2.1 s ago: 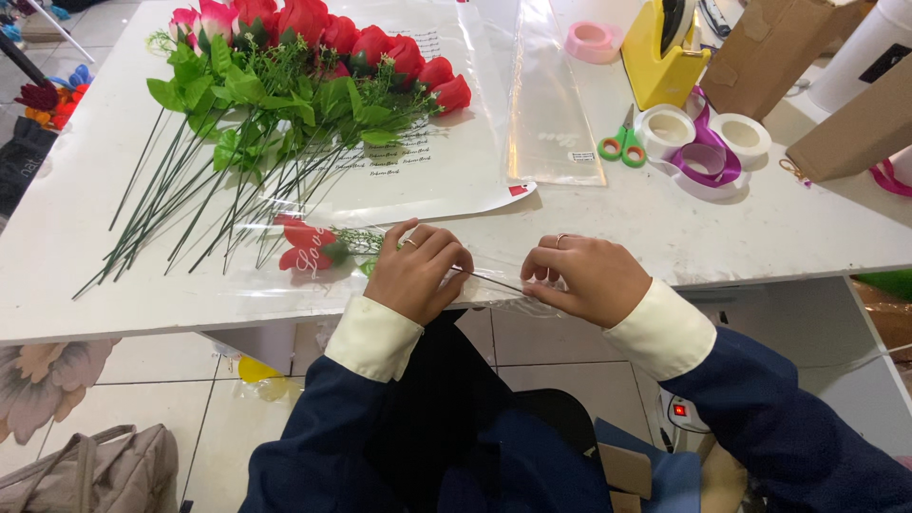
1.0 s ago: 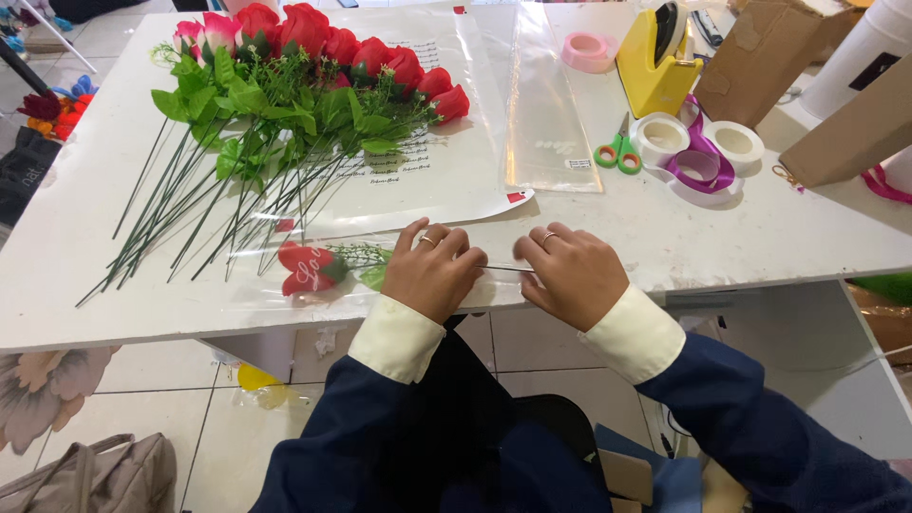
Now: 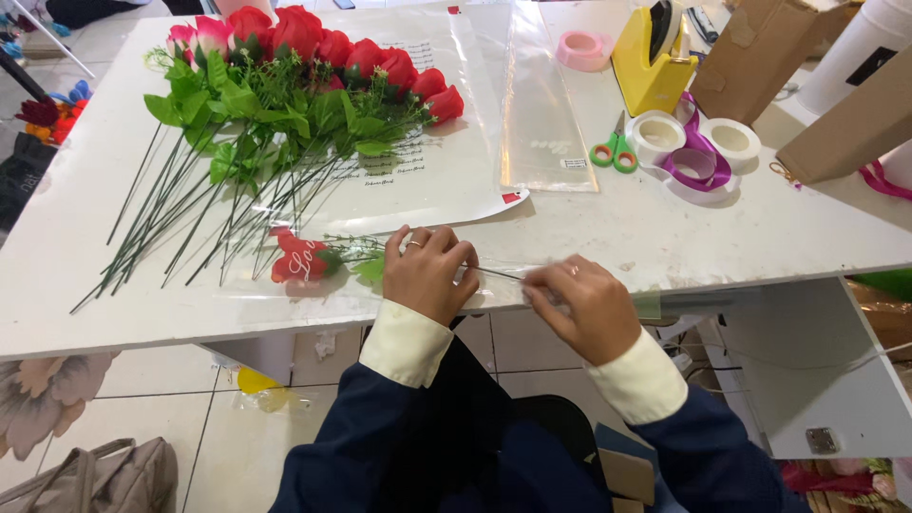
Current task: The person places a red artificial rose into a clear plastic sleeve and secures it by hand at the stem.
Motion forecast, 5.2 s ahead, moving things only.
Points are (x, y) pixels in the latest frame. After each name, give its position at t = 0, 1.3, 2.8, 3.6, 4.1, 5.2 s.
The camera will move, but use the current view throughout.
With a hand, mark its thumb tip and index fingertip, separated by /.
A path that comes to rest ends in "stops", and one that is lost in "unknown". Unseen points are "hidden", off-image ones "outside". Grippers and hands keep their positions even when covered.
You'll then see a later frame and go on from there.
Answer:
right hand: (524, 290)/(525, 285) (502, 279)/(511, 272) (487, 272)/(492, 270) (480, 276)/(486, 271) (481, 282)/(483, 269) (475, 275)/(475, 263)

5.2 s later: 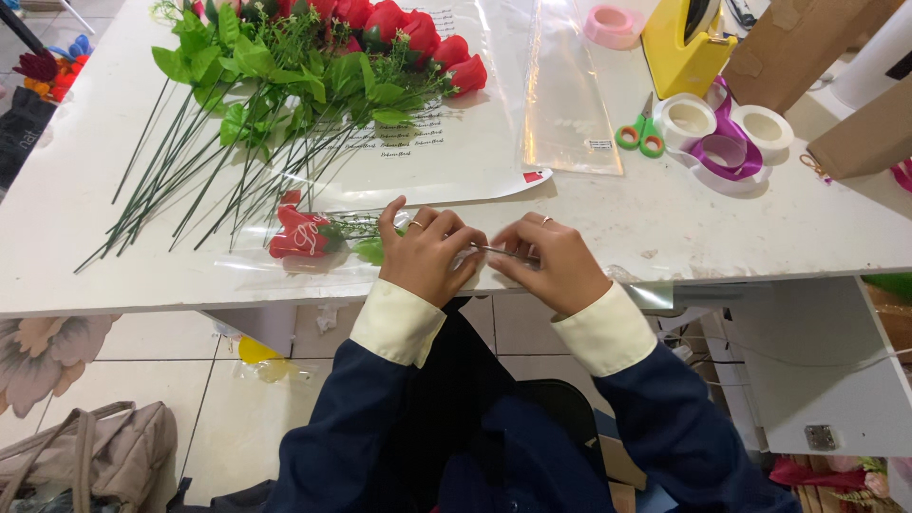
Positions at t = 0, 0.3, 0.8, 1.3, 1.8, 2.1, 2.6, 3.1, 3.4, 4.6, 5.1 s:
red artificial rose in clear plastic sleeve: (368, 239) (368, 239) (367, 239) (367, 239) (368, 238) (367, 237) (368, 231) (418, 204) (433, 213) (492, 199) (486, 207)
left hand: (477, 253)/(477, 245) (478, 254)/(477, 245) (480, 258)/(476, 245) (483, 259)/(475, 246) (483, 261)/(473, 251) (482, 261)/(474, 252) (481, 258)/(479, 250) (488, 308)/(485, 287) (489, 308)/(500, 318) (495, 326)/(502, 324) (506, 336)/(501, 327)
right hand: (496, 256)/(496, 244) (496, 243)/(496, 240) (500, 251)/(502, 244) (498, 256)/(504, 255) (493, 259)/(500, 260) (491, 258)/(499, 260) (490, 255)/(500, 260) (509, 285)/(517, 292) (504, 313)/(513, 330) (495, 329)/(513, 323) (502, 329)/(508, 320)

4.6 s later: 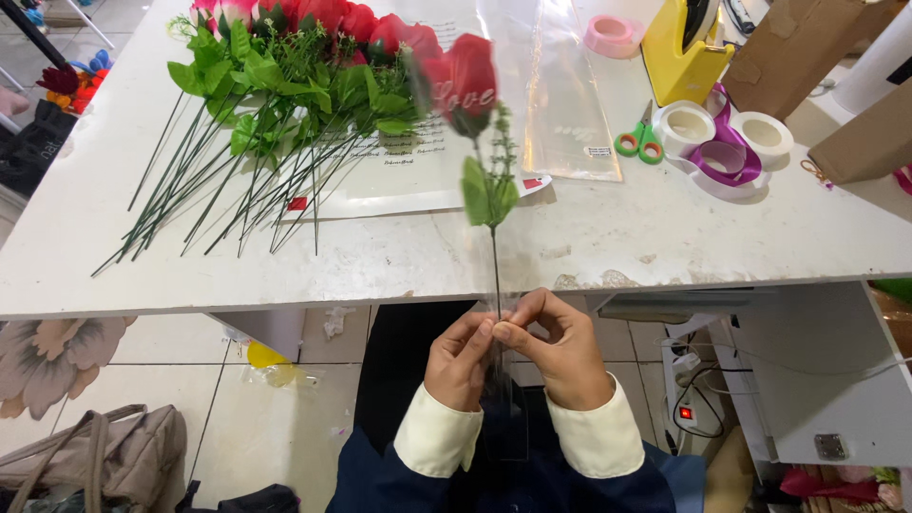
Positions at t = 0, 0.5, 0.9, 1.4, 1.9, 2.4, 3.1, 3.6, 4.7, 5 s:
red artificial rose in clear plastic sleeve: (489, 200) (484, 208) (512, 215) (513, 219) (506, 267) (497, 284) (486, 279) (504, 294) (530, 309) (518, 317)
left hand: (493, 324)/(499, 322) (503, 334)/(499, 326) (490, 330)/(492, 329) (476, 332)/(480, 330) (417, 359)/(422, 359) (394, 379)/(401, 376) (394, 374)/(400, 374) (401, 382)/(407, 381) (404, 389)/(409, 383) (400, 389)/(403, 384)
right hand: (492, 326)/(509, 321) (500, 327)/(506, 319) (534, 305)/(518, 293) (536, 294)/(534, 290) (664, 127)/(615, 141) (607, 169)/(592, 174) (660, 203)/(608, 214) (662, 268)/(638, 255) (628, 215)/(609, 217) (618, 229)/(581, 245)

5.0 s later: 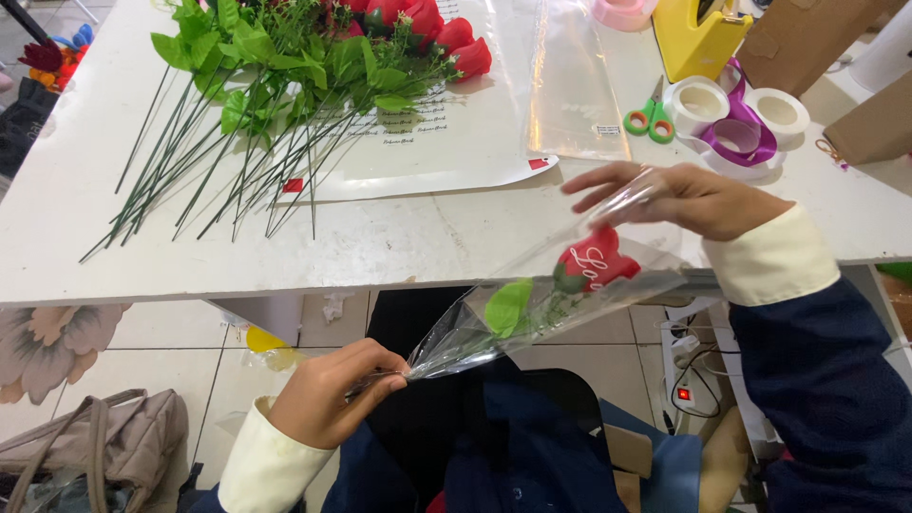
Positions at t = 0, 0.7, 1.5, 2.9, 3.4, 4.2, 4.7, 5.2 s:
red artificial rose in clear plastic sleeve: (522, 306) (524, 309) (497, 268) (471, 188) (449, 200) (439, 194) (445, 198) (444, 200)
left hand: (400, 381)/(403, 375) (400, 382)/(405, 377) (391, 352)/(396, 351) (488, 322)/(493, 313) (486, 344)/(518, 343) (506, 307)/(519, 317) (504, 308)/(516, 313) (496, 297)/(505, 300)
right hand: (627, 215)/(588, 231) (630, 205)/(600, 220) (671, 166)/(618, 187) (506, 344)/(489, 318) (506, 354)/(499, 374) (518, 343)/(489, 337) (512, 347)/(509, 348) (524, 353)/(510, 342)

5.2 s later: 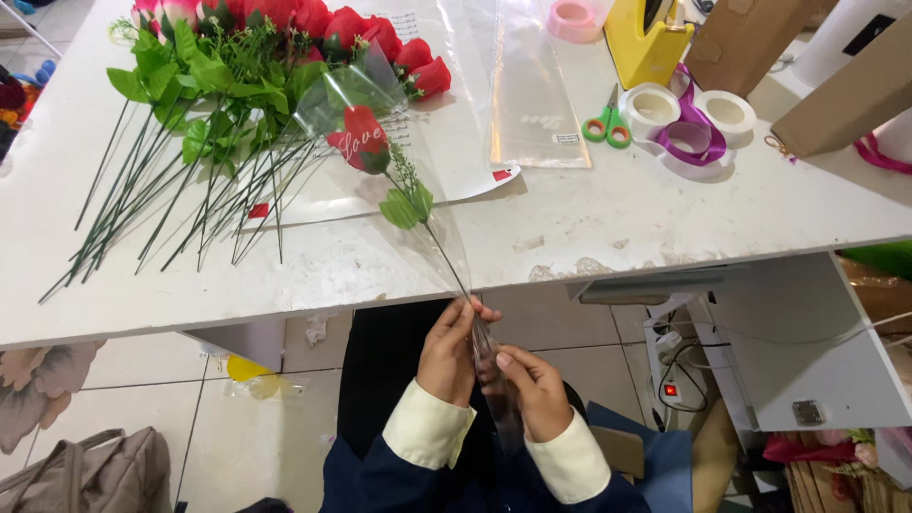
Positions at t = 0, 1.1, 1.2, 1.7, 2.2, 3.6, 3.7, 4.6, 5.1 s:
red artificial rose in clear plastic sleeve: (412, 209) (394, 196) (382, 192) (435, 78) (463, 88) (477, 89) (477, 90) (471, 85) (474, 72)
left hand: (469, 302)/(478, 305) (466, 306)/(480, 308) (469, 306)/(487, 310) (489, 226)/(503, 236) (490, 208)/(507, 222) (493, 214)/(510, 228) (492, 215)/(510, 228) (493, 212)/(510, 221) (490, 202)/(509, 213)
right hand: (501, 356)/(488, 347) (649, 325)/(637, 311) (690, 273)/(673, 262) (699, 24)/(703, 26) (653, 10)/(655, 19) (690, 33)/(683, 37) (687, 38)/(683, 40) (681, 43)/(678, 46) (680, 53)/(675, 68)

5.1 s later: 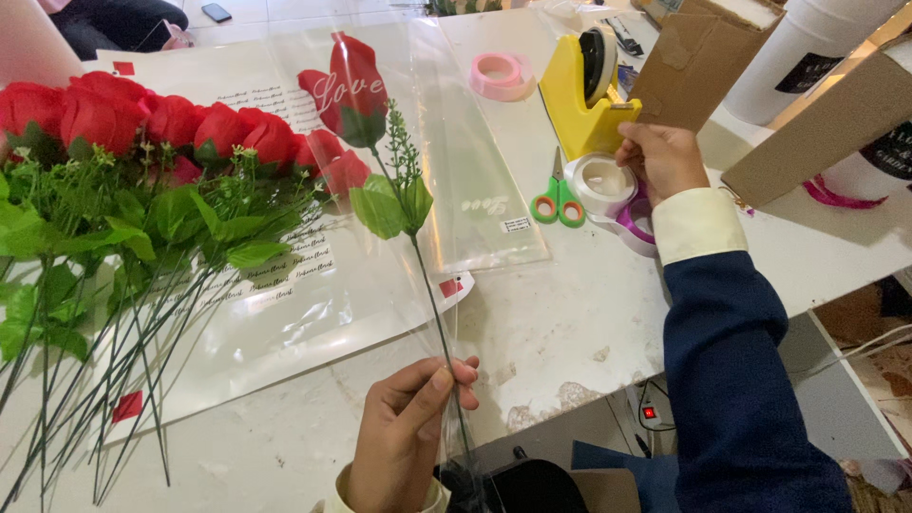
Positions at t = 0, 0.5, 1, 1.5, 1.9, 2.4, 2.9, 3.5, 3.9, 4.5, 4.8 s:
red artificial rose in clear plastic sleeve: (398, 208) (413, 221) (450, 316) (461, 350) (439, 366) (428, 377) (431, 353) (467, 363) (451, 363) (449, 357) (447, 341)
left hand: (446, 374)/(472, 379) (471, 399)/(496, 407) outside/(500, 470) outside outside outside outside outside outside outside outside/(508, 512)
right hand: (622, 128)/(620, 144) (582, 446)/(594, 440) outside outside outside outside outside outside outside outside outside

